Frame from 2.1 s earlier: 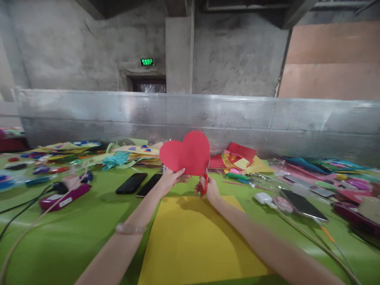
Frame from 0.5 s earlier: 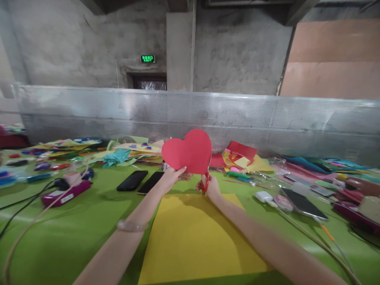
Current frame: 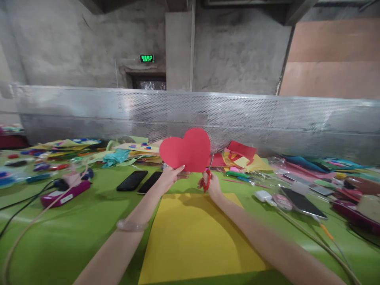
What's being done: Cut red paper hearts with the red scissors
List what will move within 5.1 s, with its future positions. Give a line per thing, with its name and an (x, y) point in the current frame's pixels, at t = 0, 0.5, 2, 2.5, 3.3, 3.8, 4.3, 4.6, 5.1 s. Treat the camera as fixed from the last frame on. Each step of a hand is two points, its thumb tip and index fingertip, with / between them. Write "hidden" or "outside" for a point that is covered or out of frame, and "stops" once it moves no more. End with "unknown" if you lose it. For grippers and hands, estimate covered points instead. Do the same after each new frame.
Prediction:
red paper heart: (188, 152) (189, 152) (190, 154) (192, 157) (189, 154) (186, 152) (181, 148) stops
red-handled scissors: (208, 176) (208, 176) (213, 174) (213, 176) (215, 174) (212, 177) (200, 181) stops
left hand: (186, 166)/(186, 162) (187, 167)/(187, 163) (187, 168)/(187, 166) (189, 169)/(187, 167) (186, 166)/(183, 163) (182, 164)/(182, 160) (181, 162)/(181, 157) (183, 163)/(183, 159) (184, 163)/(184, 159)
right hand: (202, 172)/(202, 177) (202, 173)/(203, 177) (206, 170)/(207, 175) (206, 171)/(208, 175) (208, 169)/(207, 173) (206, 171)/(206, 178) (193, 180)/(195, 183) stops

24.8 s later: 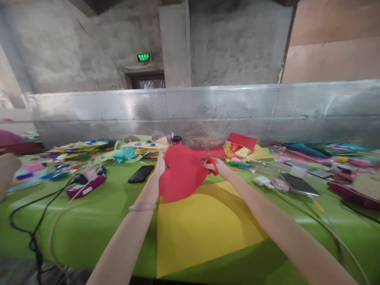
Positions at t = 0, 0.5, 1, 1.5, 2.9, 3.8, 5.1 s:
red paper heart: (182, 172) (187, 169) stops
red-handled scissors: (212, 163) (218, 163) (218, 169) (219, 169) (218, 168) hidden (218, 170)
left hand: (168, 152)/(179, 156) (183, 160)/(184, 157) stops
right hand: (203, 166)/(207, 169) (211, 162)/(215, 169) (212, 172)/(216, 175) (212, 174)/(214, 174) (210, 170)/(214, 174) unknown

